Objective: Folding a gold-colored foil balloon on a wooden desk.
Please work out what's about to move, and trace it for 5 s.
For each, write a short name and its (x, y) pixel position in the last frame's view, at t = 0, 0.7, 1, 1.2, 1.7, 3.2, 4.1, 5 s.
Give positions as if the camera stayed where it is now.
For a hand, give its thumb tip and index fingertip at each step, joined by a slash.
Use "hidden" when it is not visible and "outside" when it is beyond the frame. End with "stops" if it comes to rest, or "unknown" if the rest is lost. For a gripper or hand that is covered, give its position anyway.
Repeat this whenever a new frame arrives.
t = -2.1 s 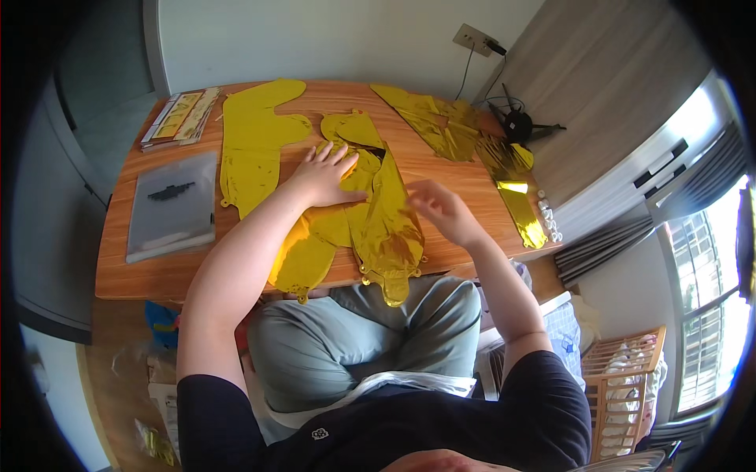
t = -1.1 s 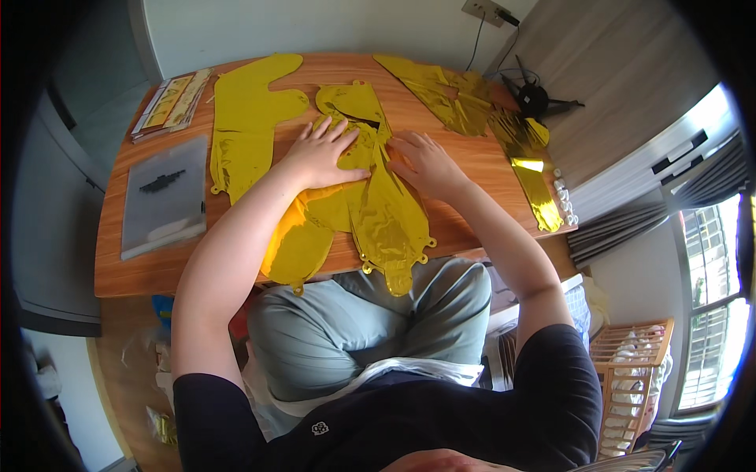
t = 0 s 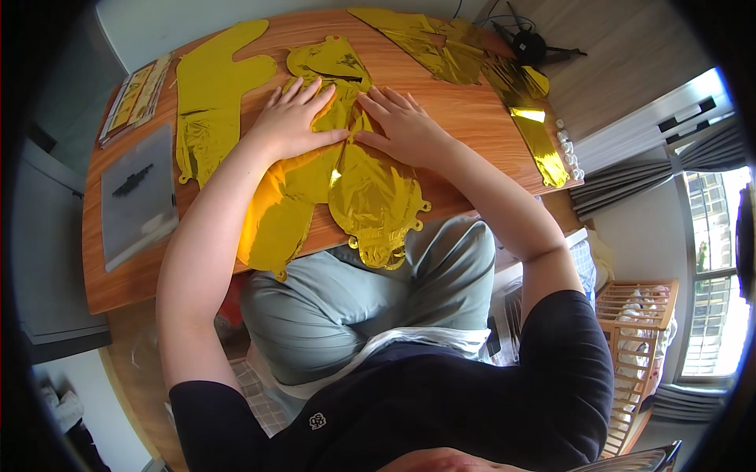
gold foil letter balloon: (343, 153) (335, 150) (323, 150) (321, 149) (324, 147) (325, 146) (324, 149) (314, 152)

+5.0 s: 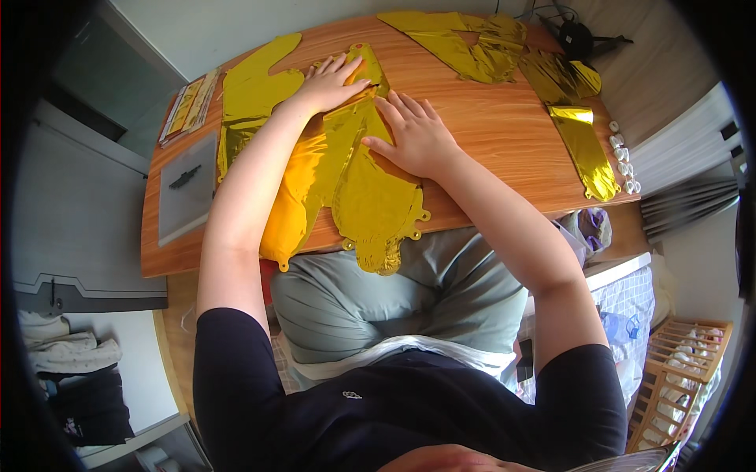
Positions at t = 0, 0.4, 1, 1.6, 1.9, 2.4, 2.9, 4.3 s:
left hand: (366, 83)/(357, 56) (355, 89)/(358, 62) (355, 133)/(359, 103) (352, 123)/(359, 97) (384, 175)/(389, 170) (396, 203)/(415, 192) (380, 86)/(383, 71) (346, 190)/(357, 189)

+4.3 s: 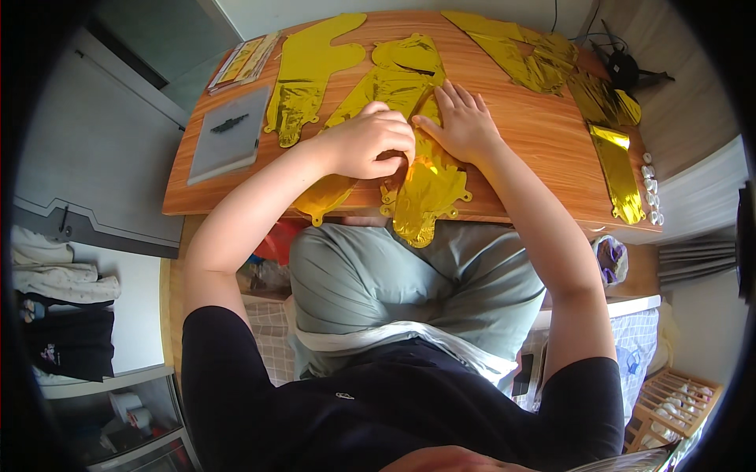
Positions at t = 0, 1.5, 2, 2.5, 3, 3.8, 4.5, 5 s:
gold foil letter balloon: (399, 132) (401, 132) (399, 133) (400, 133) (399, 131) (396, 129) (416, 132) (417, 131)
left hand: (393, 160)/(404, 162) (401, 181)/(411, 120) (391, 196)/(413, 109) (388, 205)/(417, 118) (313, 194)/(317, 225) (320, 167)/(319, 162) (393, 107)/(393, 88) (396, 126)/(407, 93)

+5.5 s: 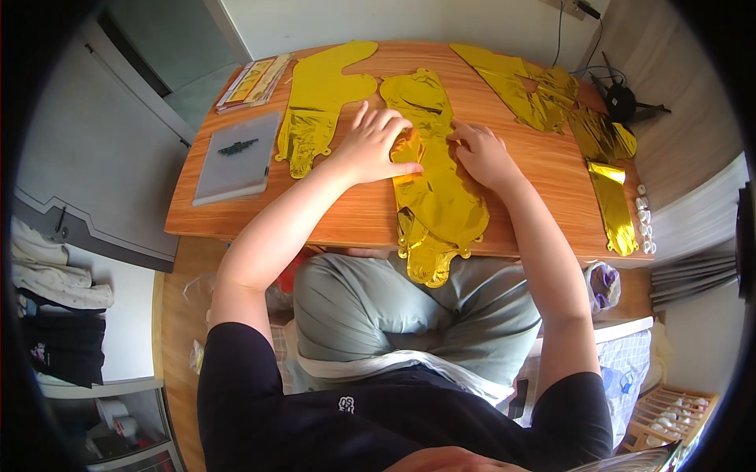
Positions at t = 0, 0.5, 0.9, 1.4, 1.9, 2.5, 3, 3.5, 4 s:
left hand: (415, 164)/(410, 121) (413, 173)/(412, 129) (415, 176)/(414, 129) (418, 175)/(417, 127) (395, 129)/(393, 106) (395, 138)/(392, 111) (394, 141)/(393, 108) (396, 164)/(408, 121) (397, 177)/(410, 131)
right hand: (458, 146)/(452, 132) (456, 150)/(451, 132) (446, 158)/(436, 141) (423, 216)/(401, 206) (422, 232)/(401, 210) (419, 225)/(398, 210) (417, 232)/(396, 212) (416, 231)/(397, 212) (413, 237)/(404, 215)

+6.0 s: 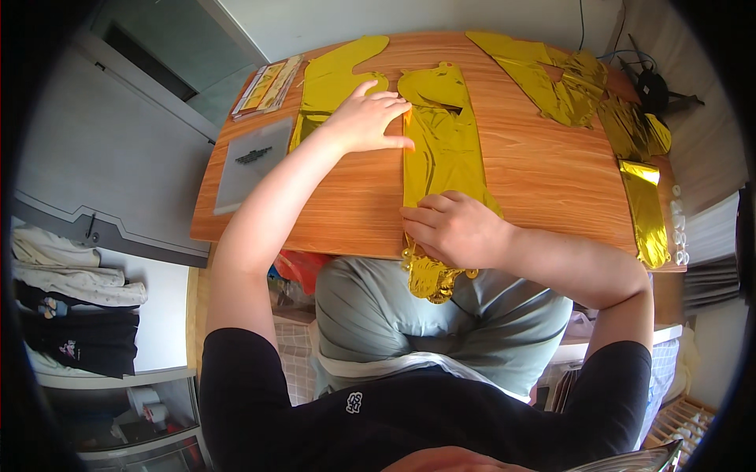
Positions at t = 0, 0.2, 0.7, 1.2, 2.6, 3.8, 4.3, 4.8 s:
left hand: (406, 138)/(407, 107) (406, 178)/(424, 105) (427, 161)/(430, 115) (439, 199)/(449, 148) (442, 225)/(462, 154) stops
right hand: (427, 247)/(411, 227) (427, 249)/(412, 228) (427, 251)/(414, 229) (427, 246)/(413, 230) (502, 224)/(510, 195) (469, 234)/(465, 222) (459, 246)/(480, 196) (485, 235)/(490, 193)

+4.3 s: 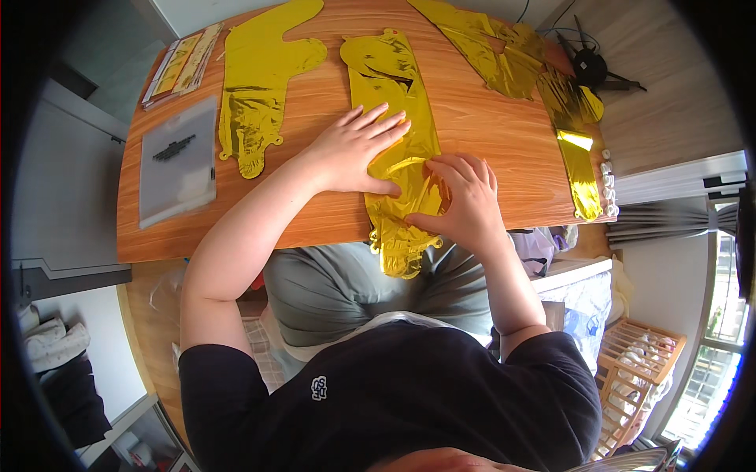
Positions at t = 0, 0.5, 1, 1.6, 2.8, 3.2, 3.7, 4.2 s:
gold foil letter balloon: (398, 147) (398, 146) (397, 149) (401, 162) (396, 181) stops
left hand: (393, 194)/(405, 122) (392, 193)/(406, 122) (392, 194)/(406, 121) (388, 207)/(407, 137) (362, 225)/(409, 203) stops
right hand: (416, 216)/(433, 166) (442, 204)/(444, 163) (459, 195)/(441, 180) (445, 238)/(435, 199) (442, 242)/(421, 215) (441, 237)/(439, 226) (441, 241)/(439, 232) (440, 236)/(439, 221)

